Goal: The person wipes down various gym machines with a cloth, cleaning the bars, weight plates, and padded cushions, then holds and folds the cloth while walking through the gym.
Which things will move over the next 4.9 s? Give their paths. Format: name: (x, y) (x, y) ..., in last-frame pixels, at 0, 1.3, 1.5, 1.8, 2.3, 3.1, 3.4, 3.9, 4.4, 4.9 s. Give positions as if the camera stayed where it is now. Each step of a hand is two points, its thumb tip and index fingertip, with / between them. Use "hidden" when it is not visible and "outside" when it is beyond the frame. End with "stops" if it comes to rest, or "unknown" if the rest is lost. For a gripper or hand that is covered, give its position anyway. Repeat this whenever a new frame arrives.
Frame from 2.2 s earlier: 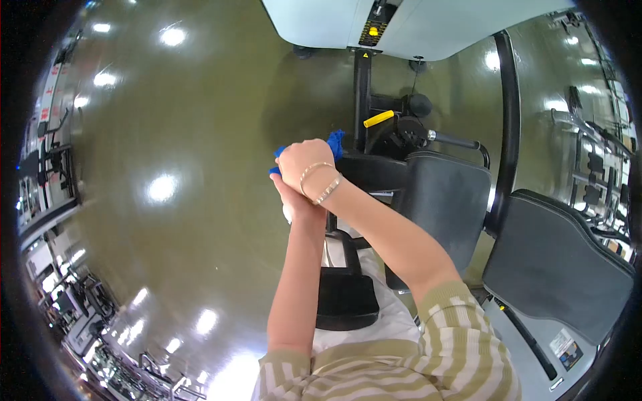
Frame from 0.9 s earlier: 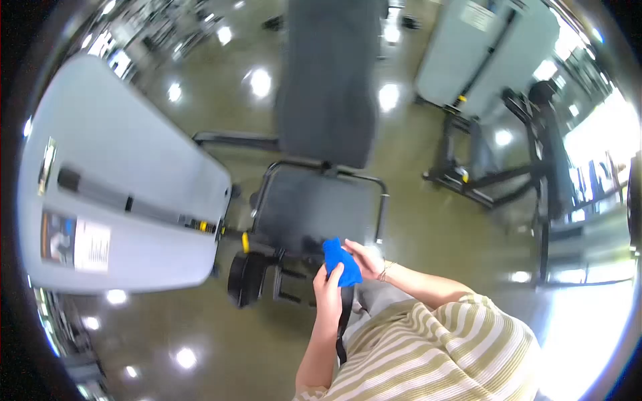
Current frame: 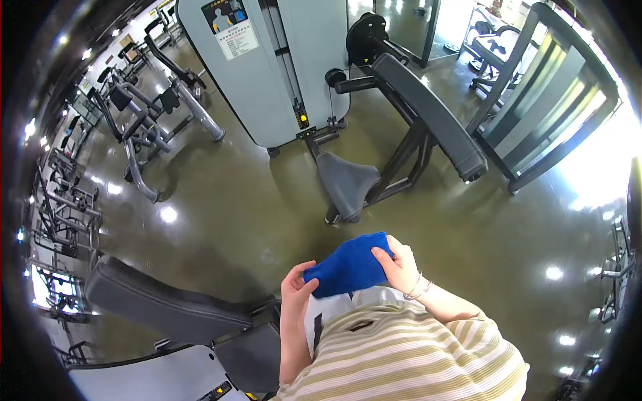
blue cloth: (348, 265) (282, 48) (324, 38) (392, 51) (403, 61) (461, 131) (456, 128) (390, 71) (400, 72) (441, 116)
left hand: (315, 281)/(312, 264) (268, 47)/(268, 43) (312, 36)/(313, 30) (386, 41)/(388, 39) (401, 61)/(404, 59) (468, 128)/(465, 125) (462, 122)/(457, 120) (401, 59)/(401, 60) (401, 69)/(407, 63) (449, 117)/(455, 108)
right hand: (371, 250)/(367, 244) (306, 44)/(311, 40) (347, 37)/(351, 34) (409, 58)/(415, 56) (404, 64)/(412, 64) (472, 133)/(476, 133) (466, 126)/(470, 128) (401, 61)/(405, 67) (401, 72)/(411, 70) (449, 121)/(460, 116)

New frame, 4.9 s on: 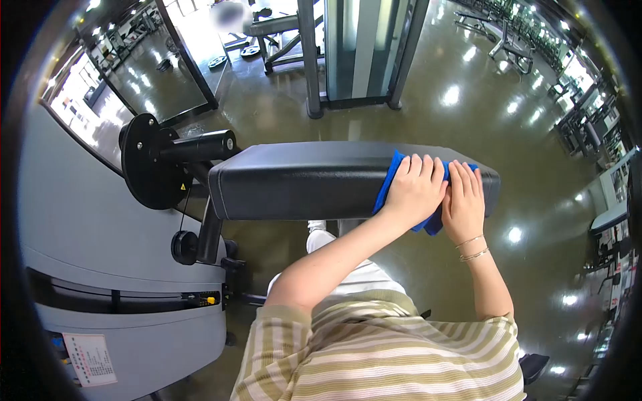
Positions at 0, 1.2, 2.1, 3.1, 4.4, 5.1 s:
blue cloth: (426, 190) (287, 168) (347, 178) (420, 183) (408, 164) (332, 183)
left hand: (440, 182)/(437, 159) (274, 159)/(279, 153) (343, 158)/(340, 155) (419, 164)/(404, 155) (403, 152)/(405, 149) (322, 178)/(321, 162)
right hand: (446, 188)/(453, 164) (271, 154)/(278, 146) (338, 162)/(333, 147) (422, 167)/(410, 150) (403, 149)/(405, 144) (318, 195)/(332, 154)

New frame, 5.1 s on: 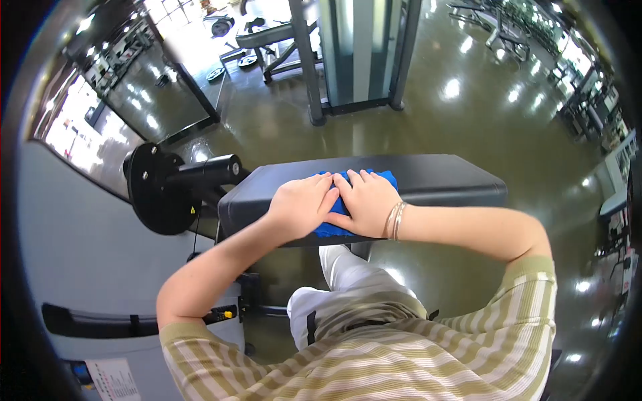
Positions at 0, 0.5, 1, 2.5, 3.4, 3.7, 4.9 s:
blue cloth: (341, 206) (249, 217) (242, 222) (211, 255) (215, 240) (220, 238) (219, 284)
left hand: (331, 202)/(329, 185) (239, 224)/(230, 202) (224, 251)/(228, 230) (211, 268)/(202, 264) (220, 251)/(206, 245) (226, 236)/(210, 235) (213, 291)/(204, 285)
right hand: (328, 219)/(339, 175) (250, 240)/(238, 201) (225, 254)/(213, 226) (216, 267)/(208, 261) (220, 253)/(214, 247) (232, 243)/(226, 248) (221, 278)/(220, 283)

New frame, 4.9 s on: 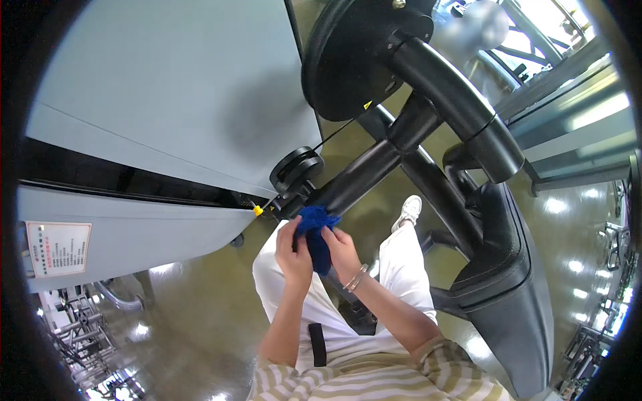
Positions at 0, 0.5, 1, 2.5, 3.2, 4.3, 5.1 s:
blue cloth: (317, 233) (320, 162) (277, 167) (291, 166) (313, 200) (587, 233) (429, 111)
left hand: (301, 235)/(297, 218) (295, 164)/(284, 152) (313, 133)/(309, 147) (296, 170)/(281, 157) (318, 213)/(305, 201) (603, 201)/(591, 137) (442, 40)/(443, 40)
right hand: (325, 224)/(315, 227) (278, 175)/(283, 147) (319, 149)/(325, 134) (307, 166)/(312, 148) (331, 216)/(324, 207) unknown

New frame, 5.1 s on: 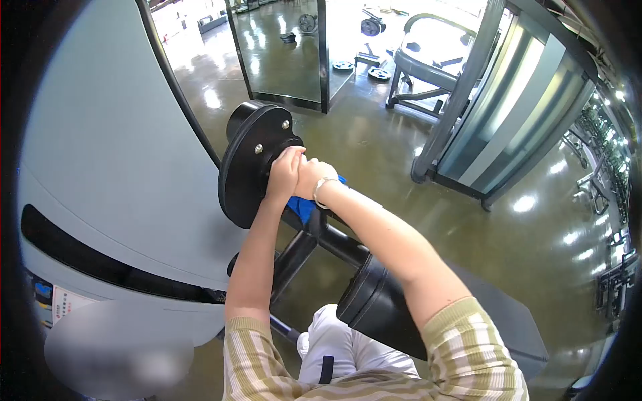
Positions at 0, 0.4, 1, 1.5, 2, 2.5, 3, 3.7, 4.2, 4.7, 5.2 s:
blue cloth: (305, 206) (322, 203) (300, 187) (296, 186) (356, 215) (334, 209) (353, 210) (335, 203) (299, 184) (310, 194) (313, 212)
left hand: (299, 154)/(303, 152) (315, 172)/(315, 164) (279, 153)/(286, 152) (277, 169)/(282, 165) (326, 177)/(324, 172) (321, 176)/(321, 169) (322, 176)/(325, 174) (318, 193)/(314, 179) (281, 198)/(284, 192) (308, 195)/(299, 191) (330, 205)/(298, 190)
right hand: (289, 186)/(306, 165) (324, 213)/(338, 181) (293, 197)/(312, 164) (292, 191)/(309, 163) (354, 224)/(373, 200) (322, 210)/(340, 190) (361, 196)/(372, 200) (318, 201)/(331, 177) (295, 191)/(306, 157) (303, 175)/(317, 163) (298, 188)/(317, 163)

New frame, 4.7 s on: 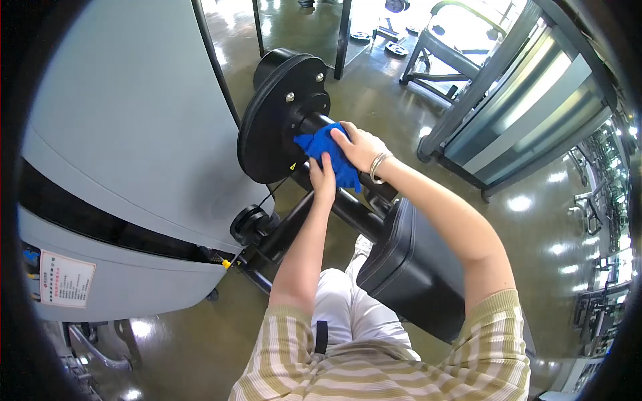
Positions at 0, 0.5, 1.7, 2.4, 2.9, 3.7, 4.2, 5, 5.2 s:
blue cloth: (332, 153) (330, 173) (361, 214) (325, 170) (323, 123) (350, 193) (375, 190) (415, 189) (380, 196)
left hand: (328, 154)/(317, 150) (350, 168)/(317, 149) (364, 213)/(364, 197) (334, 163)/(330, 150) (364, 133)/(347, 133) (335, 152)/(372, 160) (325, 164)/(322, 167) (390, 126)/(382, 137) (392, 121)/(373, 142)
right hand: (333, 132)/(345, 122) (325, 144)/(345, 123) (326, 143)/(345, 126) (340, 128)/(348, 125) (380, 107)/(366, 108) (357, 188)/(357, 170) (408, 140)/(401, 151) (444, 161)/(428, 133) (421, 174)/(419, 157)

